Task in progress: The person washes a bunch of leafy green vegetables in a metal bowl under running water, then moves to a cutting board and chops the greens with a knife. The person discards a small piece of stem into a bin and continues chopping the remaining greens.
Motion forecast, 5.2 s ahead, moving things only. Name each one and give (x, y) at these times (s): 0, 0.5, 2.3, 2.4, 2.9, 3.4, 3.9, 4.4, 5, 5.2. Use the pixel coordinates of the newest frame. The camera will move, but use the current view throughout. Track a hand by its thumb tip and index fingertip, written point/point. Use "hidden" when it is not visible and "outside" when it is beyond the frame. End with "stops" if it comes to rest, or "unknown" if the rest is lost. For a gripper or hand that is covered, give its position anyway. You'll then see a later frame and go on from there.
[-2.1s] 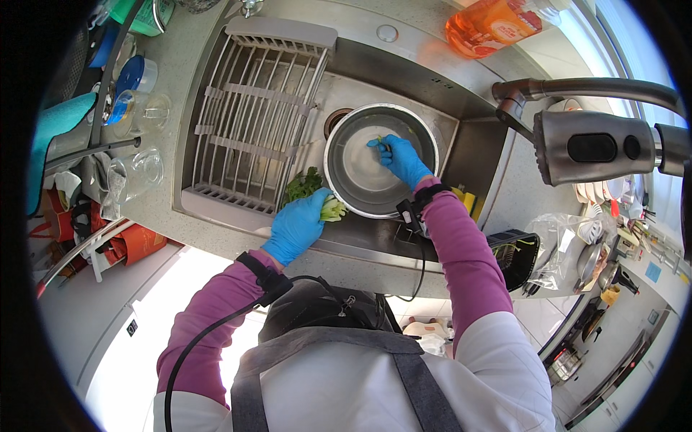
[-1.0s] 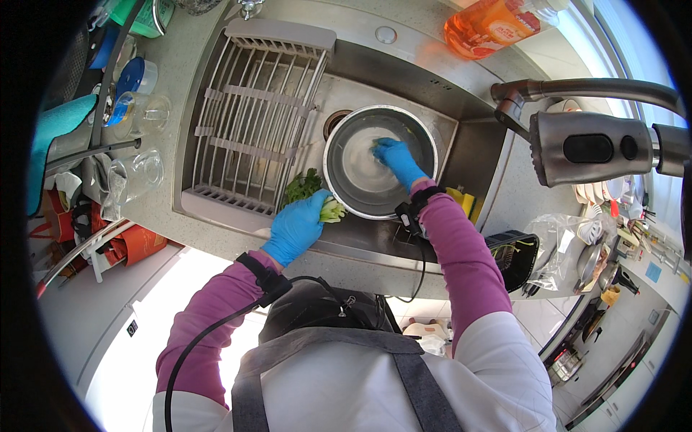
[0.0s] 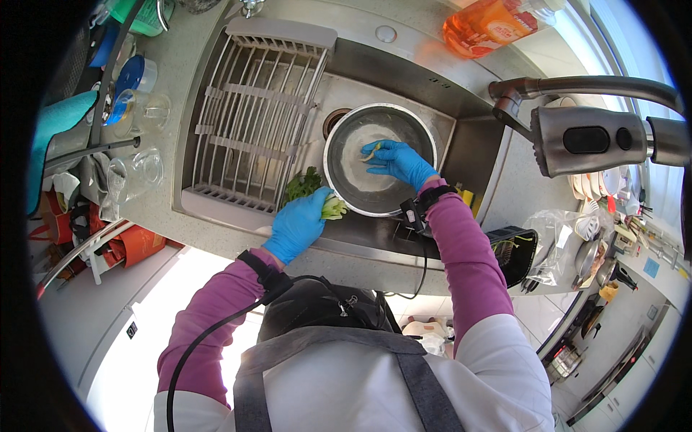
metal bowl: (379, 160) (379, 160) (377, 159) (386, 159) (422, 167) (430, 162) (457, 159) (435, 159) (422, 173) (408, 170)
bunch of leafy greens: (315, 193) (315, 195) (313, 194) (308, 196) (309, 202) (319, 199) (313, 201) (309, 201) (299, 202) (296, 201)
dark faucet lever: (516, 125) (516, 125) (516, 125) (516, 125) (516, 125) (516, 125) (514, 122) (500, 134) (511, 131) (511, 131)
left hand: (318, 211)/(329, 191) (322, 214)/(331, 193) (313, 196)/(318, 178) (309, 195)/(313, 178) (311, 206)/(312, 183) (319, 209)/(321, 185) (312, 204)/(315, 183) (312, 205)/(314, 186) (297, 184)/(304, 179) (295, 181)/(302, 174)
right hand: (377, 151)/(369, 148) (369, 168)/(368, 164) (423, 175)/(425, 172) (434, 169)/(435, 168) (465, 175)/(480, 156) (470, 188)/(483, 154) (507, 138)/(505, 116) (497, 147)/(499, 137) (460, 194)/(449, 194) (452, 193)/(443, 194)

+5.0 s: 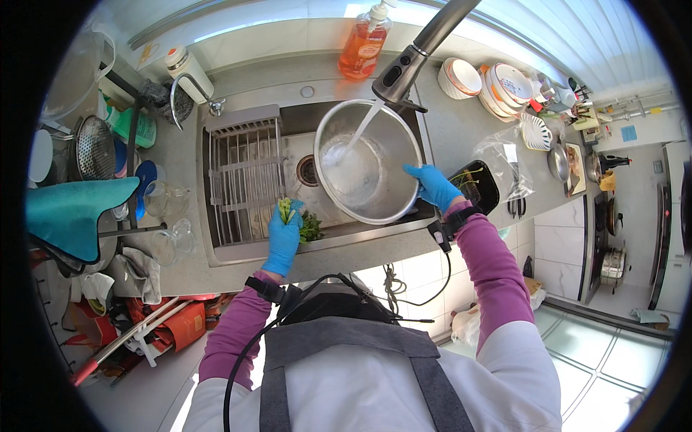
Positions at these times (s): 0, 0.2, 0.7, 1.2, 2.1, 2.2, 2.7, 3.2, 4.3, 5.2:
metal bowl: (368, 162) (359, 166) (362, 152) (383, 142) (335, 189) stops
bunch of leafy greens: (301, 220) (298, 221) (297, 222) (302, 219) (301, 182) (309, 171) (330, 181) (327, 202) (323, 195) (323, 195)
left hand: (294, 209)/(297, 204) (292, 207)/(295, 202) (291, 212)/(294, 204) (300, 211)/(301, 201) (288, 158)/(301, 161) (295, 147)/(308, 152) (327, 153)/(335, 158) (324, 197)/(304, 176) (323, 233)/(324, 220) (320, 236)/(320, 218)
right hand: (405, 166)/(400, 172) (401, 169)/(398, 175) (409, 152)/(409, 148) (402, 147)/(408, 121) (364, 176)/(365, 172) (363, 178)/(365, 175) (371, 185)/(372, 178) (362, 193)/(355, 184) (356, 195)/(352, 194) (353, 197)/(353, 194)

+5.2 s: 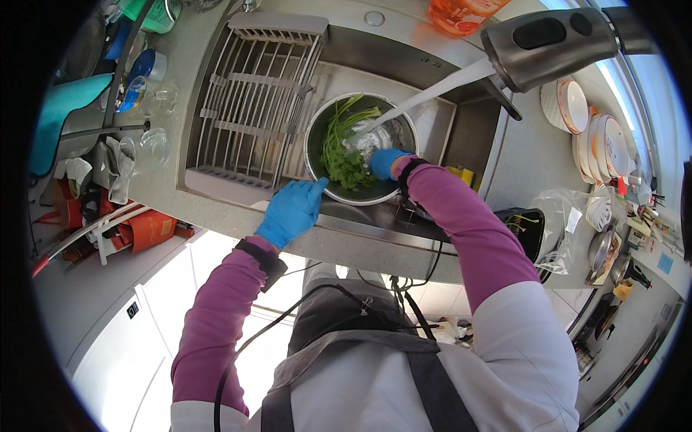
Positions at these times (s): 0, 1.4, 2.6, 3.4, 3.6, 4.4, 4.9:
bunch of leafy greens: (342, 151) (342, 151) (342, 151) (342, 151) (342, 151) (340, 139) (356, 158)
right hand: (379, 164)/(381, 160) (372, 151)/(377, 149) (362, 126)/(358, 130) (361, 129)/(360, 132) (375, 142)/(378, 139) (340, 178)/(330, 155) (370, 183)/(368, 182)

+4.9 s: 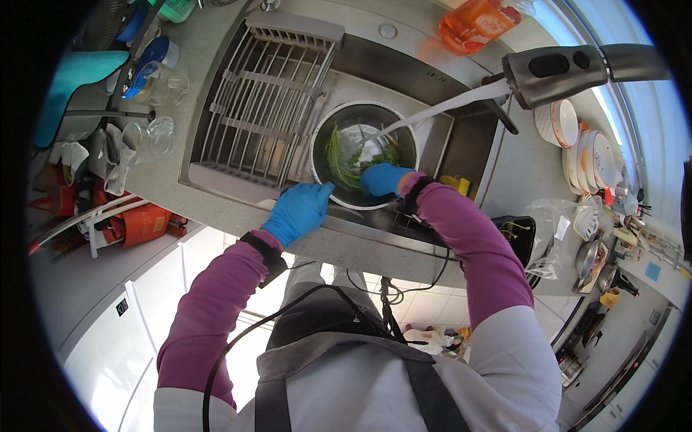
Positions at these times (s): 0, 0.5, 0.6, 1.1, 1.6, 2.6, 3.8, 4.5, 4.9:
right hand: (369, 190)/(366, 188) (488, 126)/(478, 125) (502, 123)/(493, 121) (375, 156)/(368, 153) (378, 137)/(381, 136) (342, 169)/(332, 163) (347, 176)/(342, 167) (356, 181)/(349, 177) (364, 164)/(362, 157)

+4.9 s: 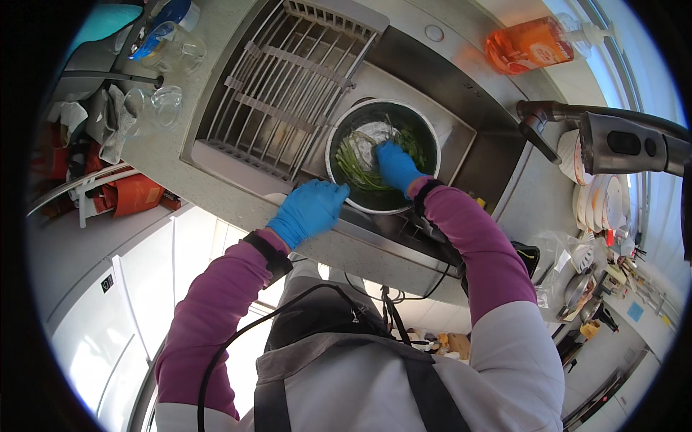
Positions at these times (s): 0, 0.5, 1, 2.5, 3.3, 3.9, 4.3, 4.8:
right hand: (378, 163)/(377, 156) (360, 176)/(356, 168) (367, 181)/(363, 177) (376, 142)/(376, 135) (410, 131)/(416, 124) (378, 137)/(379, 133) (380, 142)/(381, 140) (390, 139)/(392, 139)

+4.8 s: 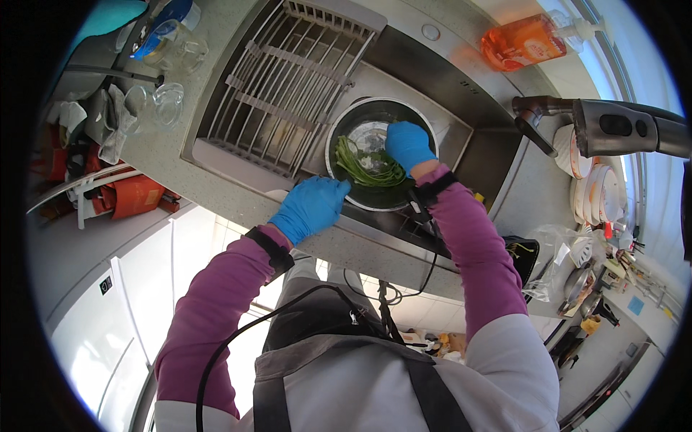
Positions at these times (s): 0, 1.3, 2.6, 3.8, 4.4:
bunch of leafy greens: (371, 170) (392, 154) (385, 152) stops
right hand: (388, 137)/(390, 137) (362, 146)/(361, 129) (360, 162)/(358, 154) (349, 165)/(347, 154) (360, 174)/(364, 151)

